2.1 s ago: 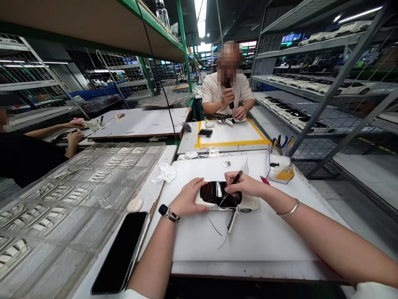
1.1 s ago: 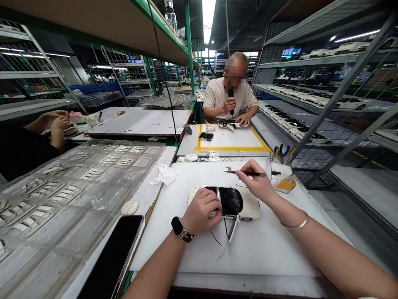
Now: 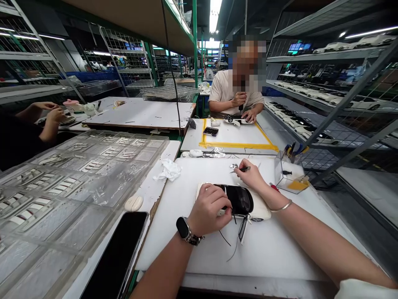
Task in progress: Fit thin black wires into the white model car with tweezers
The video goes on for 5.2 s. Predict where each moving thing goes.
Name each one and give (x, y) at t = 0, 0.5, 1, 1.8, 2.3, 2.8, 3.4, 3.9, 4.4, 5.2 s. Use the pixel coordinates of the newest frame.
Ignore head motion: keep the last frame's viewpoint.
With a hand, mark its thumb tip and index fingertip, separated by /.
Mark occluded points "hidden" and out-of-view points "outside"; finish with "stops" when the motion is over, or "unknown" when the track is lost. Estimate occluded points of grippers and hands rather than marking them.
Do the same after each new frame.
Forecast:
black metal tweezers: (243, 169) (245, 170) (251, 182) (253, 182) (253, 182) (252, 181) (252, 181) (265, 174) (264, 195) (262, 196)
thin black wire strip: (234, 216) (233, 216) (233, 216) (232, 214) (231, 214) (231, 213) (230, 213) (232, 213) (230, 201) (228, 201)
right hand: (236, 169)/(241, 170) (237, 169)/(243, 170) (247, 184)/(251, 184) (248, 184)/(252, 185) (248, 183)/(252, 184) (249, 183)/(253, 184) (248, 184)/(251, 185) (259, 172)/(267, 175) (259, 192)/(268, 195) (257, 193)/(266, 195)

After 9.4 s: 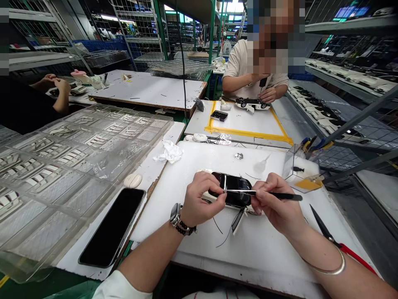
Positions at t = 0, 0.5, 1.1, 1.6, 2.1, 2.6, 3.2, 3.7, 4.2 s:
black metal tweezers: (265, 194) (265, 194) (265, 195) (266, 195) (267, 199) (268, 194) (281, 196) (294, 222) (294, 222)
red-handled scissors: (336, 242) (336, 242) (336, 242) (336, 242) (336, 242) (336, 242) (336, 242) (336, 242) (329, 245)
thin black wire strip: (225, 192) (225, 192) (225, 192) (225, 192) (225, 192) (228, 189) (234, 195) (228, 199) (222, 190)
left hand: (224, 193)/(223, 197) (224, 193)/(222, 197) (222, 192)/(222, 196) (223, 192)/(222, 196) (223, 192)/(221, 195) (225, 191)/(226, 188) (226, 199)/(229, 201) (226, 199)/(230, 201) (223, 189)/(220, 192)
right hand: (258, 191)/(270, 195) (258, 191)/(270, 195) (258, 193)/(270, 197) (259, 194)/(270, 196) (259, 201)/(268, 200) (260, 195)/(269, 195) (274, 195)/(284, 200) (328, 244)/(299, 233) (329, 243)/(324, 233)

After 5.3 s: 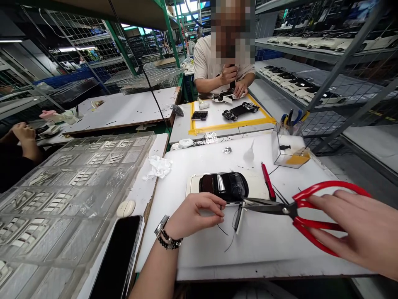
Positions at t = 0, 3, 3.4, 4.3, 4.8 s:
small translucent glue bottle: (249, 156) hidden (269, 194) (246, 199) (246, 200)
thin black wire strip: (234, 203) (231, 210) (227, 207) stops
left hand: (224, 219)/(225, 219) (222, 220)/(204, 219) (219, 201)/(222, 205) stops

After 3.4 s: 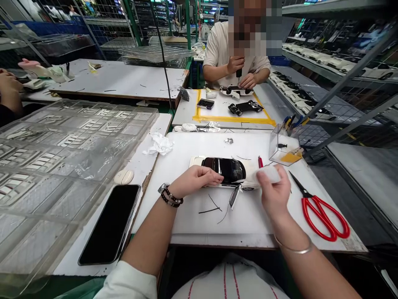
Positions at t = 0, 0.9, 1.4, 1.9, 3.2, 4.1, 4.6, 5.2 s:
black metal tweezers: (277, 193) (277, 193) (277, 193) hidden (284, 193) (254, 170) (257, 174) (257, 178)
small translucent glue bottle: (269, 174) (246, 180) (245, 180) (266, 171) (243, 141) stops
left hand: (223, 176)/(223, 182) (223, 177)/(224, 181) (223, 177)/(224, 182) (223, 176)/(223, 182) (225, 189)/(207, 192) (227, 200)/(213, 211) (220, 180)/(219, 170) (219, 179)/(219, 170)
right hand: (259, 171)/(265, 176) (237, 178)/(245, 183) (237, 179)/(245, 184) (262, 166)/(267, 171) (288, 199)/(284, 201) (243, 172)/(250, 173) (244, 177)/(252, 177) (246, 181)/(251, 181)

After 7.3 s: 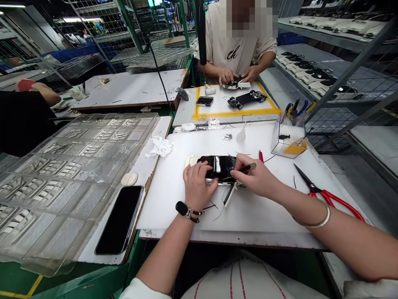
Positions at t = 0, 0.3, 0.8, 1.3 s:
black metal tweezers: (244, 169) (240, 173) (227, 169) (238, 172)
right hand: (233, 172)/(241, 173) (231, 175)/(238, 176) (224, 173)/(226, 172) (228, 175)/(235, 175)

